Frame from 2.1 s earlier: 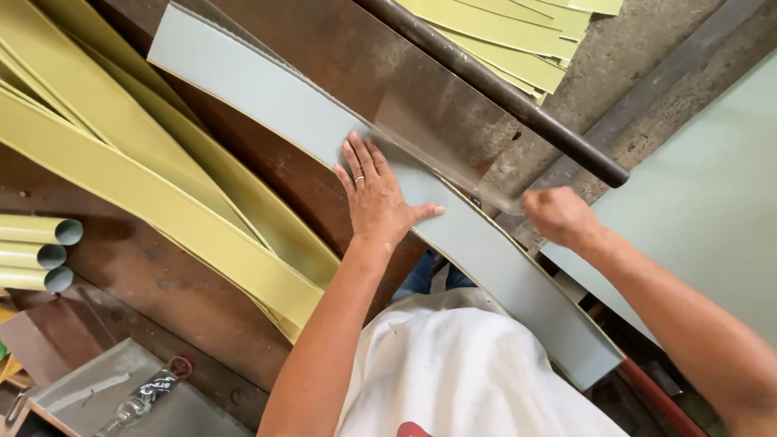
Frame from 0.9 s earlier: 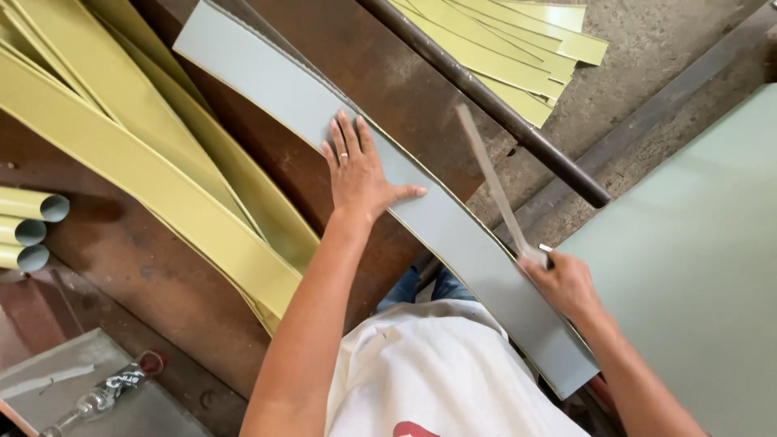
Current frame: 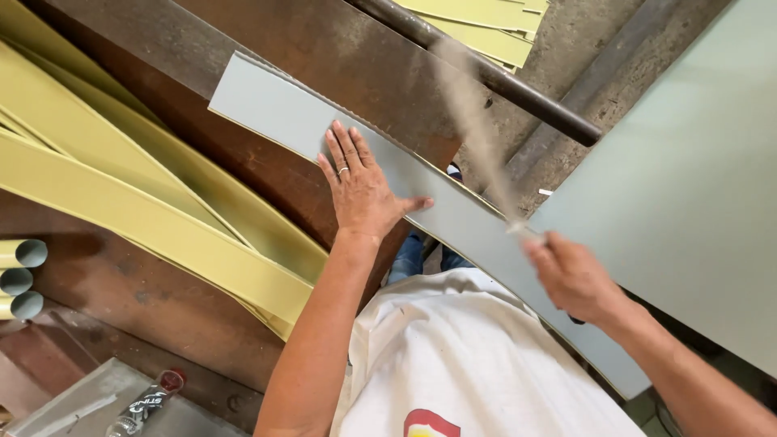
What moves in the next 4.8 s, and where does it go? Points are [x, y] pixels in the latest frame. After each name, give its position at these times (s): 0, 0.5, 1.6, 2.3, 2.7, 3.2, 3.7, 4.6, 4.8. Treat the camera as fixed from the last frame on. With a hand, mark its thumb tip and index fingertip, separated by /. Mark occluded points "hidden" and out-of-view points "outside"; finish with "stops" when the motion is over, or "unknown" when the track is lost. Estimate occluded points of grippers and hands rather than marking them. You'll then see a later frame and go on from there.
curved grey and yellow sheet-metal strip: [447, 209] [453, 214] [449, 216] [457, 218] [464, 217] [462, 215] [466, 214] [452, 202] [446, 199]
flat steel beater with black handle: [495, 182] [474, 165] [468, 205] [453, 182] [494, 127] [432, 148] [449, 72] [388, 117] [413, 31]
left hand: [435, 206]/[345, 128] [433, 202]/[347, 126] [435, 196]/[365, 116] [425, 191]/[350, 115] [397, 167]/[310, 86] [399, 172]/[313, 90] [375, 160]/[291, 81] stops
right hand: [530, 245]/[540, 269] [519, 217]/[536, 255] [520, 237]/[542, 275] [499, 218]/[523, 249] [516, 171]/[520, 200] [473, 183]/[505, 211] [489, 109]/[507, 150] [430, 142]/[450, 151] [447, 71]/[470, 107]

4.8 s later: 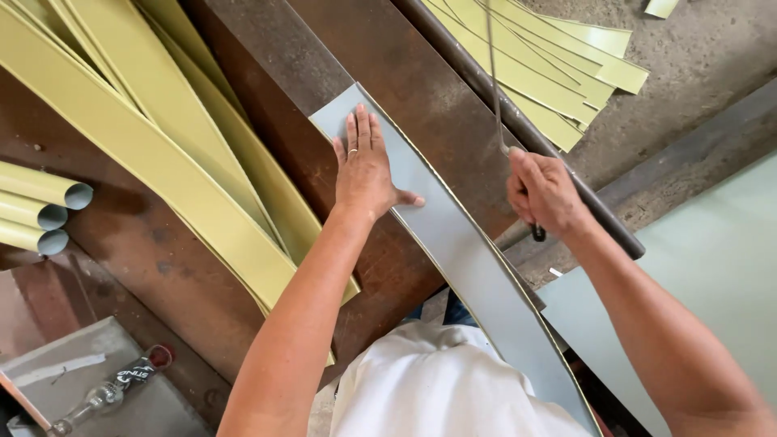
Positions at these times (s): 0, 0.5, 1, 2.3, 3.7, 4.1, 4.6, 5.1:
curved grey and yellow sheet-metal strip: [480, 269] [482, 275] [502, 287] [302, 115] [340, 120] [338, 116] [345, 128] [372, 145]
flat steel beater with black handle: [498, 109] [442, 158] [554, 261] [502, 268] [534, 282] [550, 275] [535, 271] [557, 208]
left hand: [422, 209]/[367, 113] [419, 207]/[366, 110] [424, 201]/[365, 104] [457, 260]/[399, 202] [463, 245]/[406, 180] [463, 247]/[408, 183] [463, 240]/[397, 179] [454, 234]/[390, 170]
right hand: [518, 157]/[525, 192] [481, 192]/[511, 210] [542, 325]/[578, 331] [534, 347]/[555, 354] [560, 340]/[588, 354] [565, 341]/[595, 360] [557, 353]/[580, 355] [549, 312]/[563, 311]

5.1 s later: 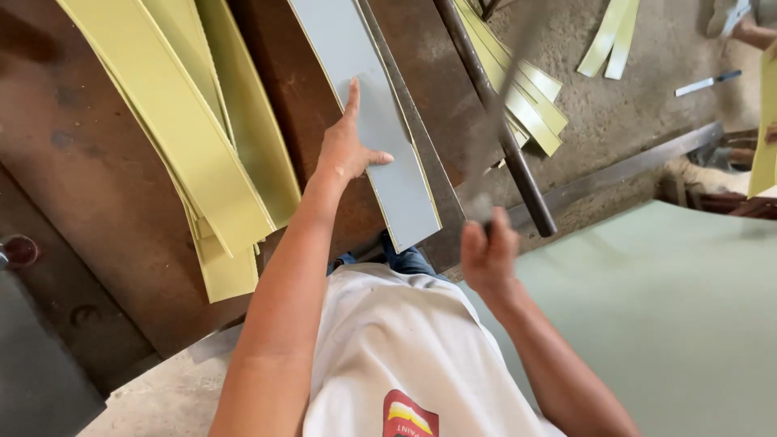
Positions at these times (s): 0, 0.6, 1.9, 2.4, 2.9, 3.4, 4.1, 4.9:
curved grey and yellow sheet-metal strip: [340, 42] [340, 40] [347, 68] [349, 69] [362, 64] [374, 92] [367, 97] [382, 142]
flat steel beater with black handle: [492, 127] [440, 152] [496, 120] [425, 154] [455, 146] [447, 199] [432, 161] [436, 159]
left hand: [391, 161]/[349, 77] [394, 162]/[353, 78] [381, 130]/[334, 42] [383, 133]/[338, 42] [379, 135]/[338, 44] [408, 181]/[371, 100] [378, 120]/[331, 30] [385, 131]/[332, 45]
right hand: [467, 221]/[475, 228] [452, 227]/[471, 242] [466, 207]/[476, 226] [441, 209]/[461, 226] [456, 211]/[475, 233] [455, 259]/[469, 278] [438, 230]/[449, 236] [441, 225]/[449, 234]

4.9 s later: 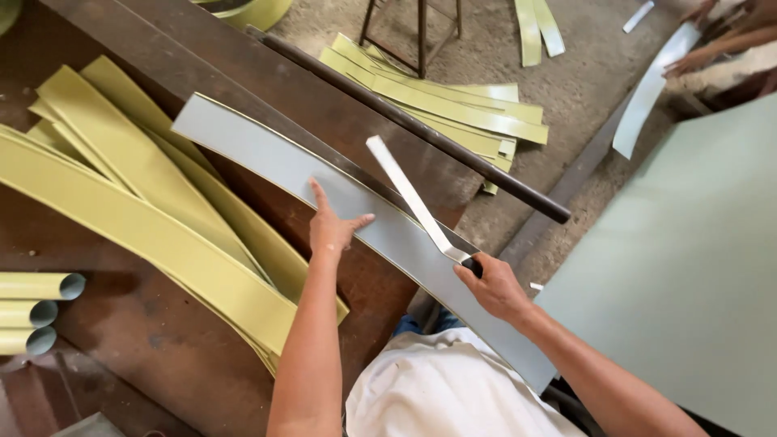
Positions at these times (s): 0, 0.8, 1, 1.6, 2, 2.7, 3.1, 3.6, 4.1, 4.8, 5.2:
curved grey and yellow sheet-metal strip: [376, 225] [384, 222] [378, 223] [354, 200] [354, 197] [356, 200] [402, 243] [409, 240] [396, 234] [403, 238] [402, 240]
flat steel beater with black handle: [424, 215] [416, 227] [420, 234] [411, 226] [422, 227] [428, 229] [444, 265] [392, 202] [398, 180] [393, 219] [338, 180]
left hand: [373, 216]/[304, 179] [378, 221]/[308, 181] [376, 222]/[307, 184] [381, 221]/[306, 178] [380, 220]/[307, 177] [386, 228]/[312, 184] [367, 213]/[292, 175] [368, 211]/[297, 168] [364, 206]/[292, 165] [338, 194]/[272, 154] [339, 193]/[271, 154]
right hand: [457, 266]/[470, 268] [460, 278]/[474, 277] [463, 282]/[476, 280] [467, 260]/[490, 261] [480, 271]/[506, 273] [482, 276]/[510, 280] [504, 305]/[534, 310] [447, 245]/[475, 250] [456, 241]/[483, 247] [454, 256]/[485, 257] [400, 211]/[427, 213]

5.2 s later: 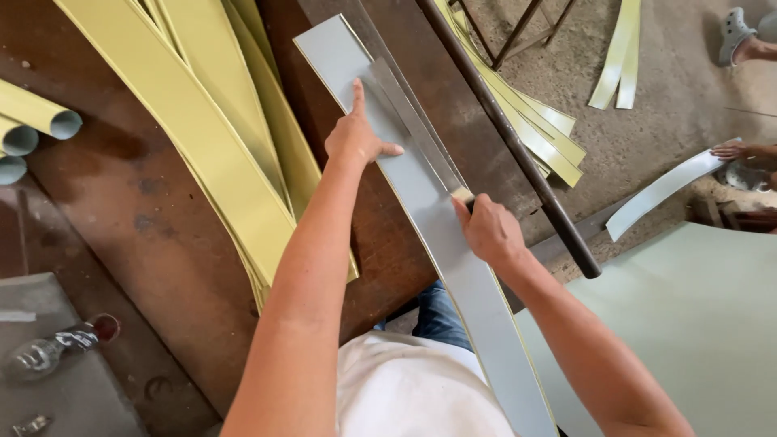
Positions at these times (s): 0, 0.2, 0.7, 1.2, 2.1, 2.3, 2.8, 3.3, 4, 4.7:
curved grey and yellow sheet-metal strip: [439, 231] [437, 227] [447, 226] [446, 218] [446, 230] [452, 240] [413, 222] [511, 140] hidden hidden
flat steel beater with black handle: [430, 148] [454, 116] [439, 153] [399, 93] [443, 110] [467, 154] [476, 172] [476, 172] [476, 172] [458, 165]
curved grey and yellow sheet-metal strip: [194, 119] [194, 119] [194, 119] [194, 119] [194, 119] [194, 119] [194, 119] [194, 119] [185, 83] [120, 106]
left hand: [400, 156]/[350, 80] [400, 158]/[349, 82] [382, 121]/[329, 40] [386, 125]/[331, 46] [385, 122]/[332, 38] [380, 122]/[323, 46] [278, 78]/[267, 61] [457, 8]/[469, 16] [293, 176]/[238, 175] [226, 257]/[177, 227]
right hand: [457, 204]/[482, 218] [460, 182]/[485, 199] [458, 220]/[480, 230] [435, 145]/[456, 163] [468, 195]/[479, 214] [481, 219]/[492, 240] [487, 307]/[496, 300] [536, 246]/[552, 200] [486, 200]/[492, 194] [468, 207]/[477, 216]

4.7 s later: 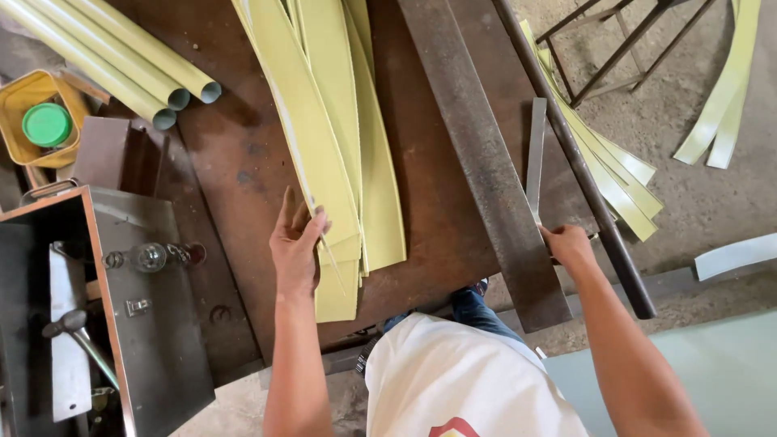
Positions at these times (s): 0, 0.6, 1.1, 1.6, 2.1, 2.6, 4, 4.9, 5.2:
flat steel beater with black handle: [534, 182] [568, 189] [574, 202] [599, 211] [634, 202] [589, 253] [586, 227] [550, 217] [576, 208]
curved grey and yellow sheet-metal strip: [285, 91] [444, 91] [467, 70] [471, 71] [470, 72] [469, 85] [468, 69] stops
left hand: [328, 217]/[294, 190] [460, 185]/[452, 171] [497, 156]/[483, 132] [496, 147]/[489, 122] [494, 154]/[486, 129] [496, 154]/[489, 129] [495, 163]/[485, 136] stops
right hand: [538, 227]/[546, 238] [568, 237]/[582, 239] [572, 258]/[580, 258] [596, 264]/[603, 281] [604, 292]/[602, 305] [594, 320]/[596, 330] [579, 288]/[579, 301] [564, 276]/[560, 282] [582, 273]/[588, 283]

